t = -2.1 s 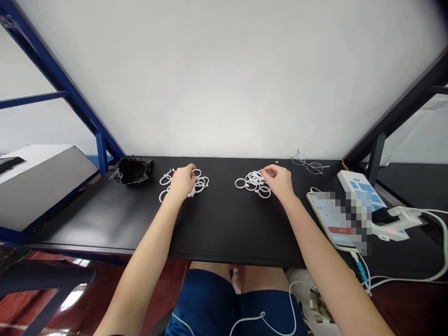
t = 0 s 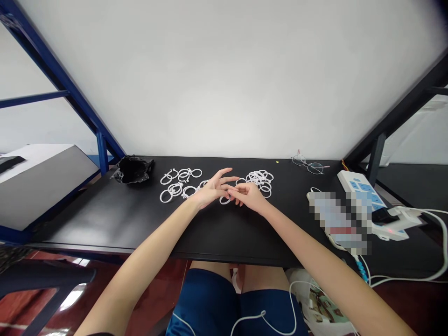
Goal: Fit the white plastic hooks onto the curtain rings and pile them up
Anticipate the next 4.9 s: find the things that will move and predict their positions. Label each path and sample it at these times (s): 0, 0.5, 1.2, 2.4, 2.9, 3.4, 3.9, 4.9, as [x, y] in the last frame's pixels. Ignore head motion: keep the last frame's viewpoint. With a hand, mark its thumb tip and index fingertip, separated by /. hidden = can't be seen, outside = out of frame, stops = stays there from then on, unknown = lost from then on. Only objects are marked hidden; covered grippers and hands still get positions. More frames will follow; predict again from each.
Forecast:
white plastic curtain ring: [225, 198] [230, 192] [232, 193] [231, 191] [232, 193] [264, 173] hidden hidden
left hand: [229, 195]/[234, 170] [232, 186]/[234, 185] [233, 187]/[235, 188] [231, 184]/[233, 185] [233, 186]/[235, 186] [230, 180]/[231, 181] [198, 168]/[201, 170] [224, 179]/[221, 176]
right hand: [228, 192]/[229, 197] [233, 186]/[233, 187] [234, 186]/[234, 187] [235, 184]/[234, 184] [234, 184]/[235, 186] [263, 165]/[265, 168] [263, 170]/[263, 173] [245, 177]/[245, 177]

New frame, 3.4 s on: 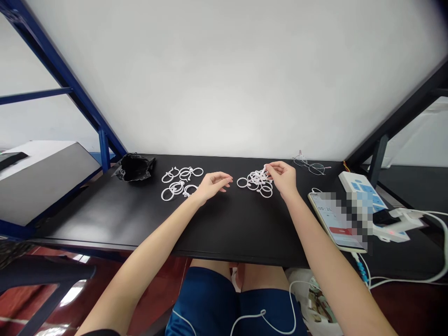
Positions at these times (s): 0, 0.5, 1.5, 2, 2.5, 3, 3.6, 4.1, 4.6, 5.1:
white plastic curtain ring: hidden hidden [224, 182] [239, 183] [241, 184] [241, 186] [243, 184] [240, 184] [241, 185] [251, 176]
left hand: [232, 178]/[232, 180] [200, 166]/[202, 168] [225, 178]/[222, 175] [233, 180]/[235, 181] [238, 193]/[239, 197] [238, 194]/[238, 198] [237, 190]/[238, 189] [234, 183]/[234, 182] [235, 190]/[233, 183] [232, 185]/[231, 179]
right hand: [265, 165]/[267, 167] [264, 170]/[264, 172] [247, 176]/[247, 177] [240, 180]/[241, 179] [240, 181]/[241, 180] [240, 182]/[241, 181] [242, 179]/[243, 178] [243, 179]/[240, 178] [235, 190]/[234, 181] [245, 179]/[247, 171]

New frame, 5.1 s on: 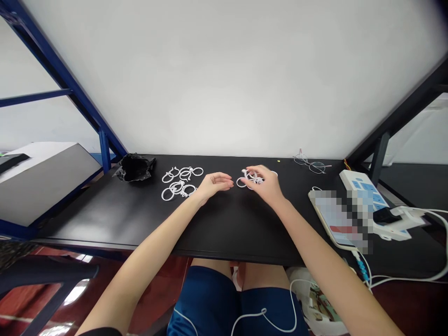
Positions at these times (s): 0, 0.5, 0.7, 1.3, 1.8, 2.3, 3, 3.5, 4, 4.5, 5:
white plastic curtain ring: [212, 182] [212, 182] [212, 182] [224, 189] [227, 186] [226, 184] [228, 180] [229, 186] stops
left hand: [232, 184]/[231, 179] [223, 178]/[223, 175] [215, 183]/[221, 177] [220, 189]/[222, 187] [230, 186]/[228, 185] [228, 178]/[228, 179] [228, 176]/[228, 174] [231, 192]/[236, 180] stops
right hand: [245, 179]/[247, 170] [254, 178]/[256, 170] [252, 176]/[256, 169] [237, 185]/[236, 183] [236, 193]/[234, 192] [232, 193]/[232, 189] [235, 187]/[233, 187] [236, 189]/[233, 191] stops

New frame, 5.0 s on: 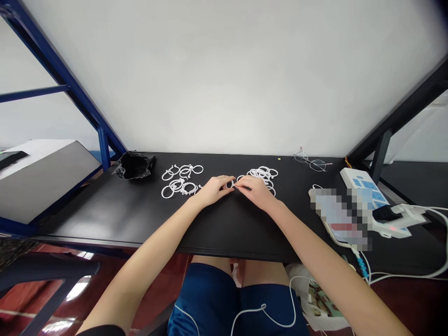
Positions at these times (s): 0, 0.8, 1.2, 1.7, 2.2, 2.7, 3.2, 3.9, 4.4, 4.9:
white plastic curtain ring: [230, 184] [234, 180] [263, 166] [257, 169] stops
white plastic curtain ring: [198, 169] [198, 169] [198, 169] [199, 169] [216, 176] [226, 187] [229, 185] [231, 184] [229, 183] [228, 180]
left hand: [234, 189]/[237, 180] [237, 192]/[236, 174] [228, 184]/[231, 184] [196, 171]/[205, 167] [208, 179]/[215, 179] [220, 189]/[222, 192] [232, 191]/[225, 191] [237, 182]/[234, 187] [232, 173]/[233, 185] [236, 182]/[234, 180]
right hand: [237, 186]/[234, 190] [241, 180]/[239, 181] [267, 163]/[268, 166] [265, 166]/[266, 170] [264, 166]/[262, 169] [237, 184]/[236, 187] [239, 183]/[237, 185] [238, 179]/[237, 180] [234, 187]/[234, 184] [234, 185]/[234, 187]

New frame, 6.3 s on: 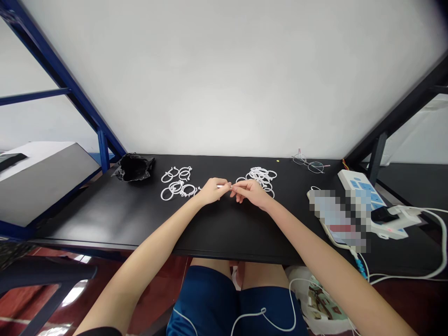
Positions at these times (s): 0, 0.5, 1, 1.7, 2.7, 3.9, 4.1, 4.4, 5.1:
white plastic curtain ring: [223, 187] [223, 187] [225, 187] [249, 176] [239, 178] stops
white plastic curtain ring: [183, 175] [183, 175] [183, 175] [183, 175] [218, 180] [228, 188] [229, 189] [233, 188] [233, 188]
left hand: [231, 184]/[227, 193] [231, 184]/[225, 194] [234, 184]/[229, 193] [202, 179]/[212, 175] [218, 187]/[222, 180] [234, 199]/[233, 185] [234, 199]/[234, 184] [235, 194]/[237, 184] [236, 193]/[239, 185]
right hand: [232, 188]/[231, 195] [231, 187]/[230, 194] [232, 188]/[232, 186] [255, 176]/[253, 175] [255, 172]/[252, 173] [232, 189]/[231, 190] [232, 189]/[231, 188] [234, 188]/[233, 186] [235, 186]/[234, 184]

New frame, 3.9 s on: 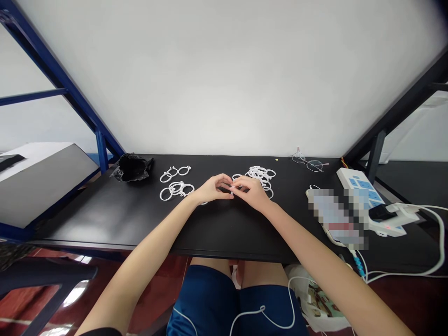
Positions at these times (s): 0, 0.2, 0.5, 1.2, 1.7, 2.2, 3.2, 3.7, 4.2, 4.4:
white plastic curtain ring: [226, 188] [228, 188] [231, 187] [231, 187] [231, 186] [231, 187] [231, 184] [247, 177] [242, 177] [240, 175]
white plastic curtain ring: [183, 171] [183, 171] [183, 171] [183, 171] [183, 171] [183, 171] [183, 171] [183, 171] [187, 172] [196, 173]
left hand: [232, 198]/[232, 184] [233, 198]/[232, 183] [234, 193]/[236, 184] [235, 192]/[238, 184] [235, 192]/[238, 185] [234, 192]/[239, 186] [234, 190]/[235, 179] [208, 174]/[206, 168] [205, 178]/[199, 173] [203, 178]/[204, 174]
right hand: [231, 189]/[230, 189] [231, 188]/[230, 187] [232, 187]/[232, 185] [234, 185]/[233, 183] [233, 185]/[232, 184] [233, 185]/[233, 184] [235, 183]/[235, 183] [248, 175]/[248, 176] stops

